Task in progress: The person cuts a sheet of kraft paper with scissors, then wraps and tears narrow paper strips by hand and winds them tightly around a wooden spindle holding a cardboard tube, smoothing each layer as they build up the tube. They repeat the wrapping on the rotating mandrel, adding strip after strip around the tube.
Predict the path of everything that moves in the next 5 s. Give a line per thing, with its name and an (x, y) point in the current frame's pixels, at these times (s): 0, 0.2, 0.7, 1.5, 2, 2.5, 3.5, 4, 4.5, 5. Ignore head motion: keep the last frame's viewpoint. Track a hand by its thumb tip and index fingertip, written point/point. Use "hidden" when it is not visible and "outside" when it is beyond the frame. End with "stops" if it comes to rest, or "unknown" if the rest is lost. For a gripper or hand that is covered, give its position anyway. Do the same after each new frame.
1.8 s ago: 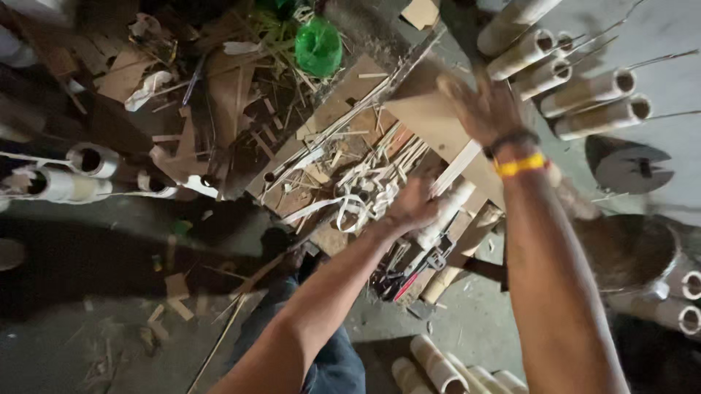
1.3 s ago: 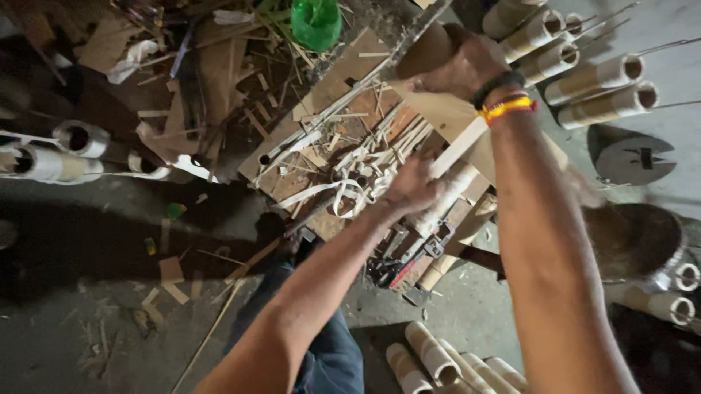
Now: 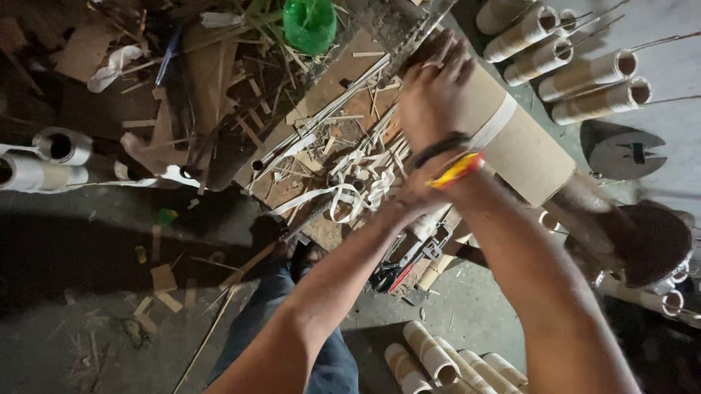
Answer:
brown kraft paper sheet: (498, 131) (501, 132) (506, 128) (510, 132) (507, 125) (486, 108) (486, 108) (486, 113) (485, 115) (487, 124)
roll of narrow white tape: hidden hidden hidden hidden hidden (468, 143) (470, 143) (453, 151) (456, 151) (463, 161)
left hand: (459, 174)/(470, 147) (458, 179)/(470, 152) (472, 170)/(486, 148) (482, 164)/(485, 139) (488, 160)/(488, 131) (487, 152)/(477, 132) (470, 180)/(464, 120) (412, 108)/(429, 63) (397, 121)/(401, 89) (330, 60)/(322, 18)
right hand: (420, 79)/(434, 56) (419, 86)/(430, 62) (415, 90)/(423, 63) (421, 73)/(434, 32) (433, 69)/(439, 23) (482, 143)/(474, 155) (448, 130)/(450, 135) (444, 132)/(446, 154) (447, 134)/(449, 151) (453, 145)/(457, 151)

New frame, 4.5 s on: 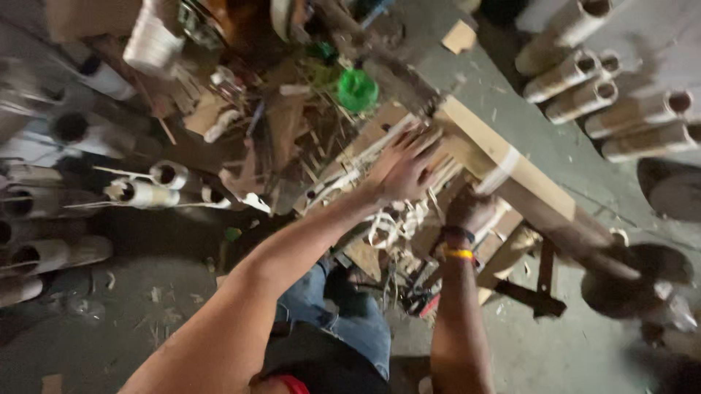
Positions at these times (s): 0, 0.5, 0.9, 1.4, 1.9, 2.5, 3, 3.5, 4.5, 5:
brown kraft paper sheet: (502, 164) (504, 171) (504, 171) (504, 171) (504, 171) (500, 170) (499, 172) (502, 168) (485, 164) (486, 165)
roll of narrow white tape: (482, 192) (487, 200) (484, 204) (482, 202) (480, 205) (476, 205) (471, 205) (464, 201) (442, 194) (445, 194)
left hand: (426, 167)/(430, 142) (375, 117)/(371, 86) (365, 89)/(367, 78) (335, 92)/(346, 90) (421, 186)/(440, 141) (437, 189)/(457, 141) (430, 177)/(449, 139) (446, 203)/(473, 161) (499, 253)/(515, 199) (497, 255)/(536, 213)
right hand: (473, 177)/(475, 191) (478, 186)/(482, 192) (477, 187)/(479, 194) (476, 192)/(478, 190) (470, 194)/(478, 202) (469, 196)/(473, 205) (462, 199)/(465, 206) (454, 187)/(461, 196) (441, 181)/(444, 187) (446, 182)/(448, 188)

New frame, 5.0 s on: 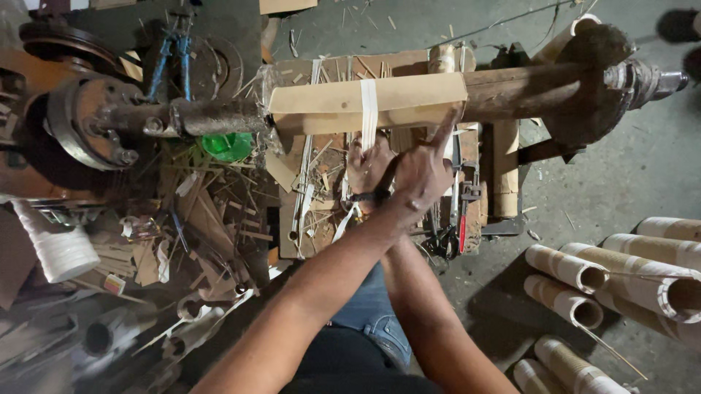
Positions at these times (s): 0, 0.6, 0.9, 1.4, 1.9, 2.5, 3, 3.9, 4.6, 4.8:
brown kraft paper sheet: (367, 103) (367, 103) (369, 103) (361, 103) (385, 98) (373, 102) (365, 101) (367, 103) (366, 102) (375, 98)
roll of narrow white tape: (368, 151) (371, 148) (371, 151) (376, 147) (382, 144) (374, 146) (366, 149) hidden hidden (378, 138)
left hand: (448, 165)/(443, 103) (466, 171)/(443, 116) (447, 161)/(398, 116) (403, 166)/(386, 129) (334, 154)/(290, 118) (407, 166)/(381, 115) (452, 156)/(418, 108) (449, 144)/(382, 112) (404, 156)/(385, 118) (328, 163)/(297, 121)
right hand: (358, 143)/(366, 144) (363, 144)/(366, 142) (360, 139)/(368, 143) (370, 144)/(379, 147) (372, 140)/(381, 138) (361, 136)/(370, 136) (358, 137)/(370, 132) (361, 138)/(367, 139) (367, 137)/(376, 141) (365, 135)/(378, 137)

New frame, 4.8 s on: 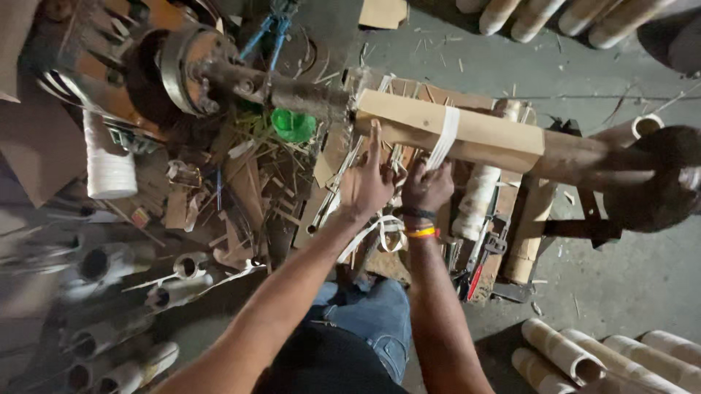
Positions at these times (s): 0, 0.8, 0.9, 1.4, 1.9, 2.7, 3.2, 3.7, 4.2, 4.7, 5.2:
brown kraft paper sheet: (449, 130) (450, 130) (451, 129) (468, 127) (468, 133) (427, 111) (481, 131) (488, 136) (452, 122) (452, 122) (457, 119)
roll of narrow white tape: (433, 167) (440, 166) (441, 166) (452, 159) (442, 166) (445, 164) (446, 164) (446, 173) (446, 183) (445, 191) (440, 187)
left hand: (382, 175)/(370, 127) (399, 142)/(394, 121) (409, 114)/(407, 86) (456, 87)/(432, 74) (456, 103)/(424, 93) (540, 171)/(491, 156) (488, 116)/(438, 117) (466, 134)/(432, 112) (460, 142)/(447, 138) (459, 133)/(456, 147) (444, 69)/(421, 65)
right hand: (422, 161)/(433, 166) (430, 156)/(438, 167) (433, 155)/(438, 166) (438, 154)/(446, 165) (430, 158)/(437, 164) (436, 167)/(443, 167) (440, 156)/(449, 151) (429, 162)/(436, 166) (442, 165)/(444, 159) (430, 185)/(453, 175) (432, 181)/(437, 179)

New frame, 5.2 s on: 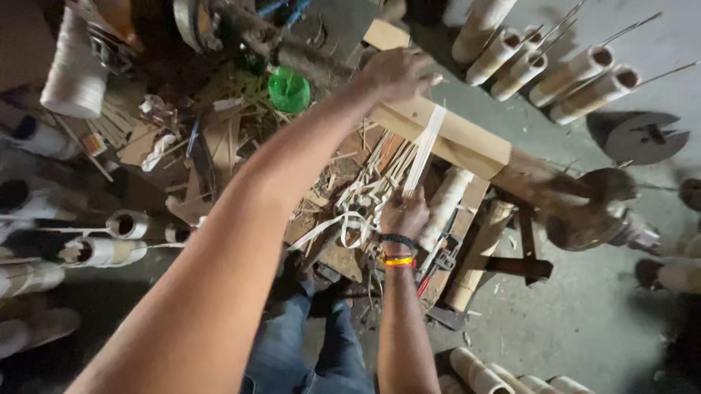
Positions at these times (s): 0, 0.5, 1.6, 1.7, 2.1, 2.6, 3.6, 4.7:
brown kraft paper sheet: (440, 131) hidden (438, 136) (438, 136) (438, 136) (437, 138) (435, 141) (416, 120)
roll of narrow white tape: (409, 197) (401, 209) (395, 211) (395, 211) hidden hidden (407, 255) (490, 127)
right hand: (402, 189)/(408, 189) (400, 189)/(404, 197) (387, 201)/(403, 195) (386, 200)/(405, 195) (394, 198)/(408, 188) (399, 226)/(402, 218) (393, 242)/(395, 239) (487, 100)/(486, 105)

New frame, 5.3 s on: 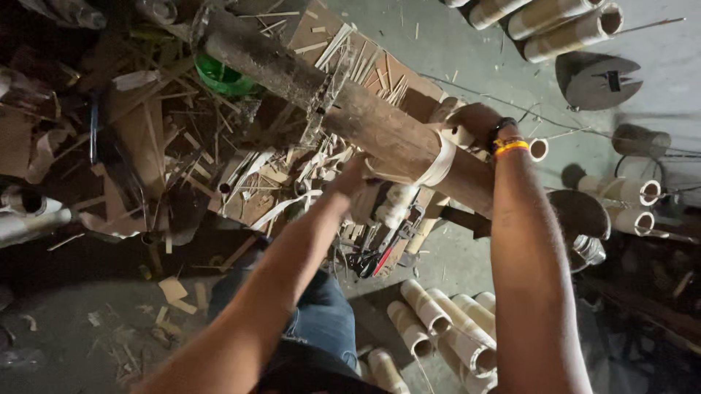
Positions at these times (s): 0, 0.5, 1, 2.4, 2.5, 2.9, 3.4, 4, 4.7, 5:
brown kraft paper sheet: (343, 156) (315, 167) stops
roll of narrow white tape: (458, 131) (517, 94) (664, 223) (445, 117) (442, 114) (384, 133) (318, 155) (229, 253) (249, 317) (261, 330)
left hand: (389, 142)/(388, 134) (295, 161)/(258, 133) (335, 203)/(323, 185) (422, 188)/(429, 145) (386, 175)/(395, 143) (418, 104)/(427, 86) (328, 150)/(327, 132) (229, 246)/(236, 238) (248, 316)/(263, 307) (265, 322)/(275, 324)
right hand: (445, 117)/(443, 119) (529, 59)/(524, 60) (684, 200)/(648, 202) (427, 123)/(415, 125) (424, 123)/(417, 122) (415, 131)/(411, 127) (484, 38)/(480, 40) (334, 270)/(347, 255) (243, 335)/(256, 295) (251, 344)/(261, 312)

